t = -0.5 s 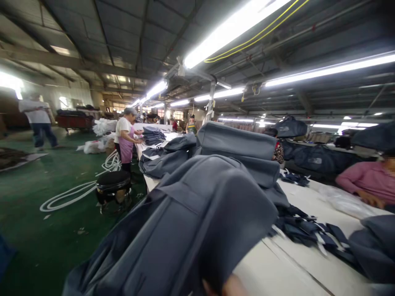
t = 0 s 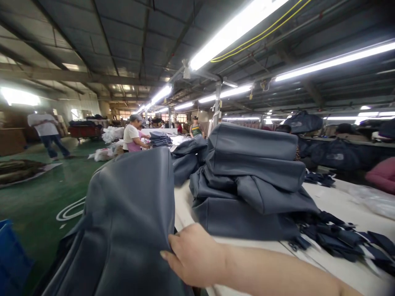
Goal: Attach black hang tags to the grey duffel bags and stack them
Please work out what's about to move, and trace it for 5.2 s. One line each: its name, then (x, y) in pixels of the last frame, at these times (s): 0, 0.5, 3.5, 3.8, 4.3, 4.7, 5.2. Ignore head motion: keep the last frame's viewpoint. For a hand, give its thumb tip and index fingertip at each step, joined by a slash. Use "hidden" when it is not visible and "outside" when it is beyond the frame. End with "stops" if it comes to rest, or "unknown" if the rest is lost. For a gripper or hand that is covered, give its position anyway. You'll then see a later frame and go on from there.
grey duffel bag: (127, 226) (222, 87) stops
crumpled white wad: hidden hidden (283, 220) (246, 232) (249, 201) (255, 206) (263, 214)
grey duffel bag: hidden hidden (391, 234) (284, 255) (268, 241) (273, 247) (299, 274)
right hand: (162, 254)/(174, 253) (297, 85)/(284, 105) (314, 283)/(302, 264) outside outside (376, 253)/(378, 223) outside/(373, 281)

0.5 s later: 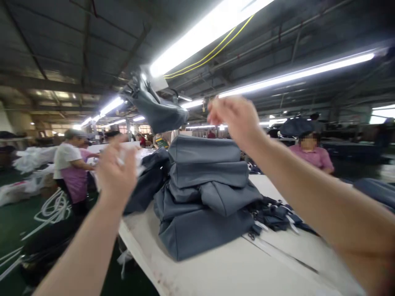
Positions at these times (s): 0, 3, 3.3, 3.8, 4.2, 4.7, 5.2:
crumpled white wad: hidden (232, 227) (209, 246) (206, 214) (211, 218) (218, 223) (226, 230)
grey duffel bag: hidden (294, 206) (243, 251) (230, 245) (234, 250) (256, 264) (252, 267)
right hand: (218, 110)/(213, 125) (261, 278)/(251, 261) outside (298, 264)/(299, 274) (287, 231)/(284, 206) (329, 295)/(291, 252) (355, 277)/(338, 230)

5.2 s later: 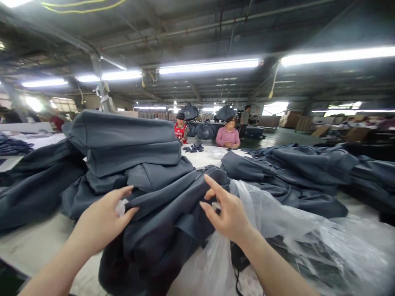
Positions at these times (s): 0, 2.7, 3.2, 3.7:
crumpled white wad: (122, 207) (95, 164) (127, 169) (159, 175)
grey duffel bag: (164, 226) (214, 204) (214, 204) (192, 215)
grey duffel bag: (122, 130) (122, 130) (165, 125) hidden
grey duffel bag: (133, 156) (137, 155) (163, 145) (172, 150)
left hand: (138, 201)/(136, 192) (109, 159)/(100, 162) (162, 145)/(158, 145) (164, 173)/(163, 170)

